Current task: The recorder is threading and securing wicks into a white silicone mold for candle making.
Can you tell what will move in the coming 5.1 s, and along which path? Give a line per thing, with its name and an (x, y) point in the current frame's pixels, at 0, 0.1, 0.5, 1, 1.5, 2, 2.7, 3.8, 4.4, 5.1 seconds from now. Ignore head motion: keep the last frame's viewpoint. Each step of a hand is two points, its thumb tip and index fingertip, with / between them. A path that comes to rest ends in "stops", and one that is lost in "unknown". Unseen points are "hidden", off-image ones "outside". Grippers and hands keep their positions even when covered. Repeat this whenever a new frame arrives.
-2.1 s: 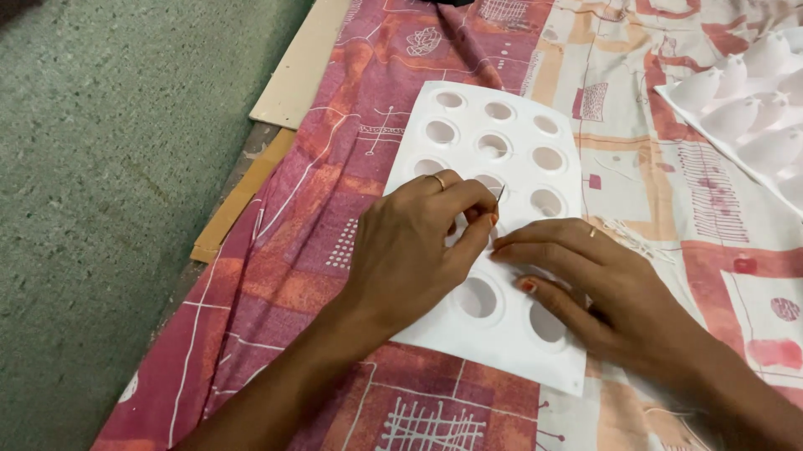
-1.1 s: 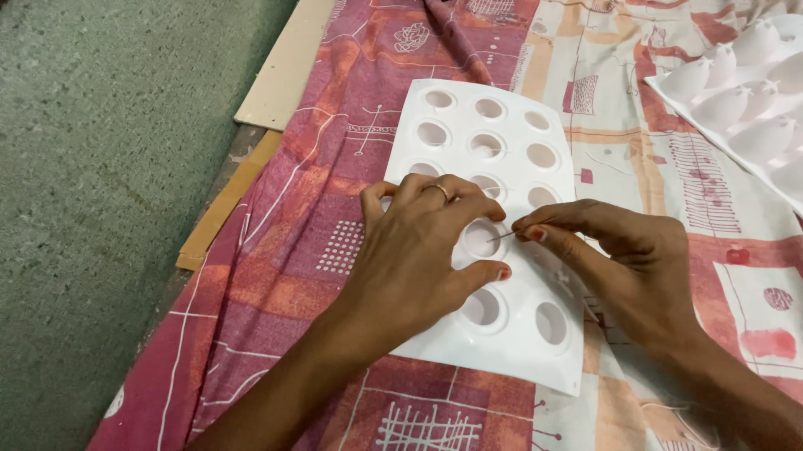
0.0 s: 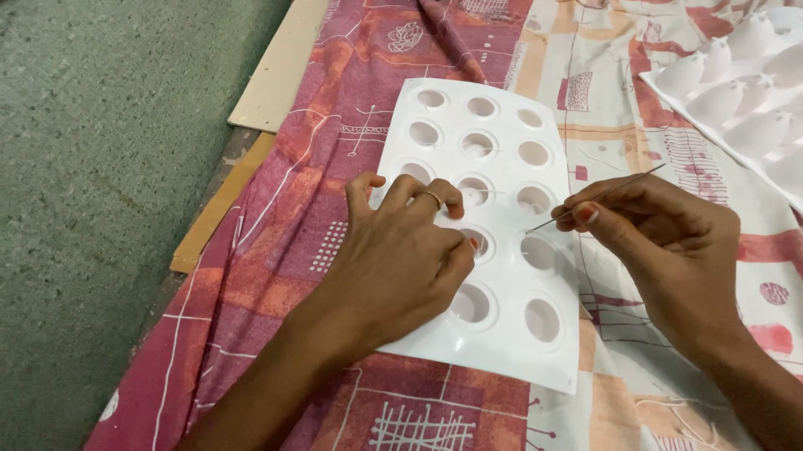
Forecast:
white silicone mold with round cavities: (472, 225) (472, 225) (472, 225) (472, 225) (472, 225) (472, 225) (448, 225) stops
long metal needle: (595, 198) (596, 198) (594, 199) (593, 205) (596, 203) (613, 185) (600, 189) (584, 229) (536, 249) (485, 257)
left hand: (467, 248)/(461, 266) (470, 249)/(459, 267) (462, 241)/(461, 235) (468, 236)/(470, 223) (464, 214)/(461, 218) (384, 167)/(362, 151) (386, 170)/(379, 134) (482, 271)/(507, 233) (521, 254)/(527, 228) (465, 193)/(472, 200)
right hand: (587, 216)/(576, 203) (587, 217)/(576, 204) (586, 216)/(574, 203) (585, 224)/(571, 210) (588, 223)/(577, 209) (617, 193)/(607, 192) (602, 200)/(587, 201) (586, 243)/(581, 227) (557, 271)/(554, 273) (579, 169)/(563, 162)

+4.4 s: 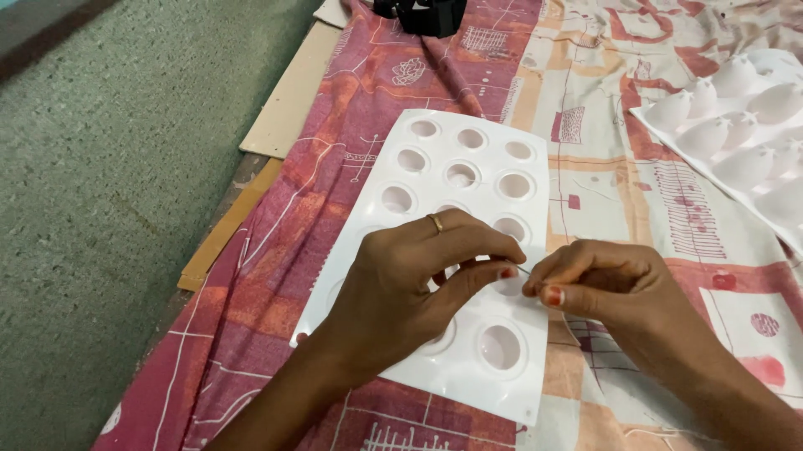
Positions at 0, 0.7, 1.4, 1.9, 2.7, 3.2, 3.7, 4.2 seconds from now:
white silicone mold with round cavities: (445, 248) (445, 248) (439, 195) (439, 221) (429, 234) stops
long metal needle: (527, 272) (478, 280) (477, 281) (453, 274) hidden hidden hidden hidden
bunch of white wick strings: hidden hidden hidden hidden (577, 241) (575, 253) (543, 291) (535, 297)
left hand: (510, 277)/(515, 254) (459, 219)/(467, 225) (464, 229)/(469, 239) (454, 223)/(462, 228) (454, 231)/(466, 221) (465, 239)/(487, 252) (498, 280)/(499, 273) (494, 283)/(497, 272)
right hand: (550, 293)/(548, 295) (570, 195)/(556, 187) (538, 171)/(539, 127) (549, 160)/(543, 160) (580, 255)/(588, 230) (595, 244)/(584, 233) (557, 288)/(545, 278) (546, 297)/(533, 289)

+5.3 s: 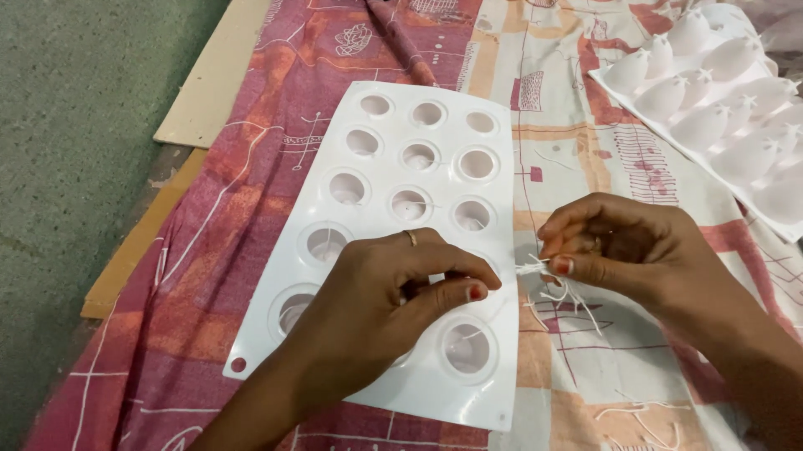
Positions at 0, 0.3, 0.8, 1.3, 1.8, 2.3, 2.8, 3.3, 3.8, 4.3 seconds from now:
bunch of white wick strings: (547, 278) (547, 283) (546, 272) (544, 258) stops
left hand: (476, 293)/(488, 280) (465, 282)/(480, 270) (456, 272)/(471, 264) (437, 273)/(457, 269) (441, 265)/(461, 260) (443, 272)/(463, 263) (448, 265)/(472, 258) (454, 279)/(474, 252) (460, 281)/(481, 263) (459, 278)/(478, 263)
right hand: (561, 270)/(547, 245) (554, 269)/(545, 244) (524, 331)/(498, 305) (594, 221)/(593, 211) (599, 212)/(582, 192) unknown

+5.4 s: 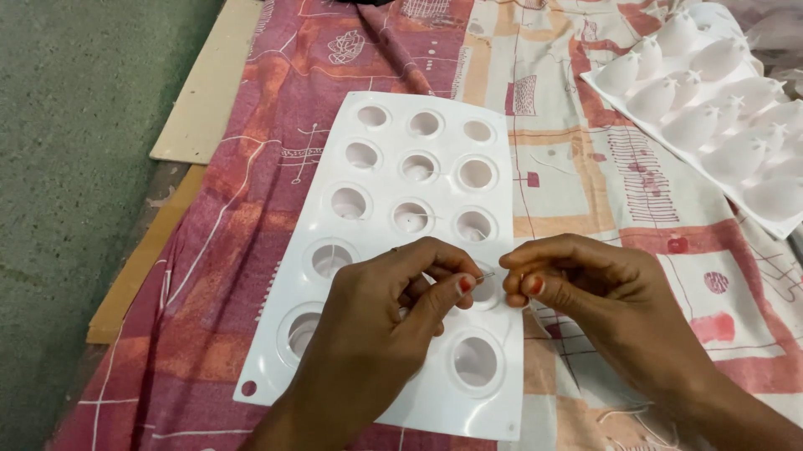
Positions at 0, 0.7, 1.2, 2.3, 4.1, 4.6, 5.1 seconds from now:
long metal needle: (481, 279) (484, 291) (489, 299) hidden hidden hidden hidden
single white wick string: (497, 268) (492, 285) (499, 292) (492, 308) hidden hidden hidden
left hand: (464, 285)/(474, 279) (473, 300)/(476, 288) (479, 306)/(476, 295) (481, 316)/(475, 303) (462, 352)/(458, 325) (436, 291)/(449, 281) (447, 294)/(440, 282)
right hand: (532, 281)/(509, 268) (515, 299)/(514, 261) (518, 296)/(516, 263) (519, 305)/(509, 295) unknown

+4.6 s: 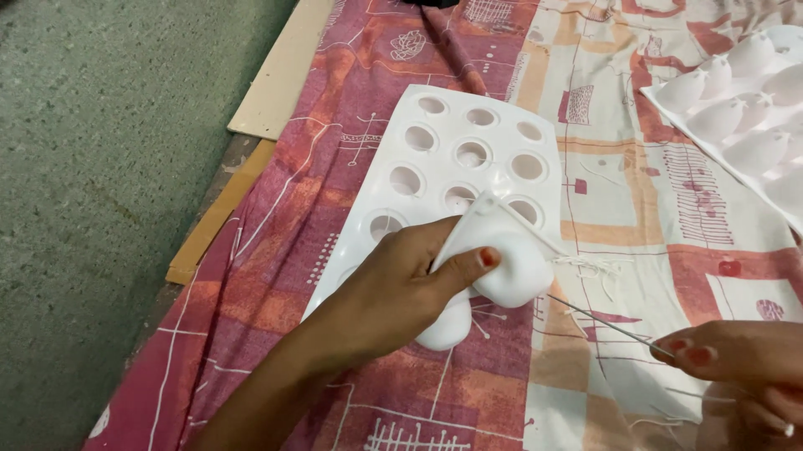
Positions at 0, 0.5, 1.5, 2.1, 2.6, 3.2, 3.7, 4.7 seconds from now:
long metal needle: hidden hidden (559, 314) (523, 283) (523, 325) (615, 285) (606, 287) (622, 268)
left hand: (494, 258)/(501, 256) (504, 262)/(491, 257) (492, 287)/(506, 276) (514, 302)/(515, 262) (520, 352)/(539, 269) (511, 333)/(518, 328) (493, 326)/(485, 349) (519, 304)/(522, 297)

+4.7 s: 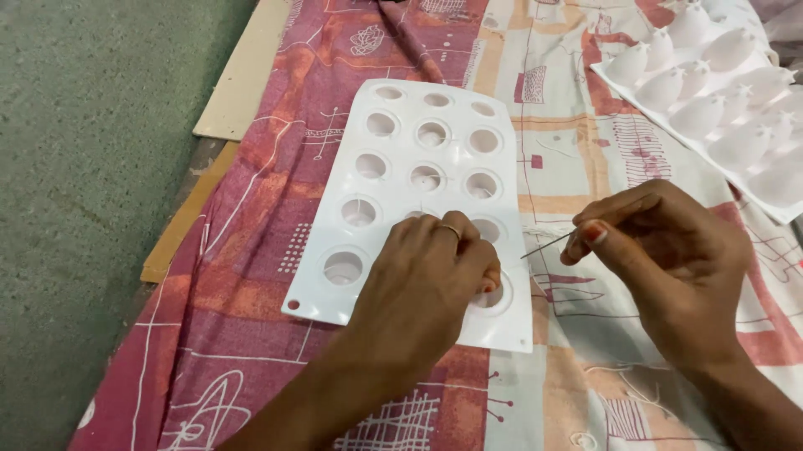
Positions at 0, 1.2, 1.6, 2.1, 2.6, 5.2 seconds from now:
long metal needle: (571, 234) (482, 118) (472, 125) (563, 129) hidden (457, 125)
left hand: (479, 276)/(482, 269) (769, 347)/outside (736, 280)/(763, 272) (565, 151)/(549, 173) (569, 125)/(565, 150) (453, 154)/(470, 150)
right hand: (591, 230)/(588, 221) (485, 112)/(490, 113) (478, 121)/(479, 120) (591, 109)/(579, 115) outside/(196, 441) unknown

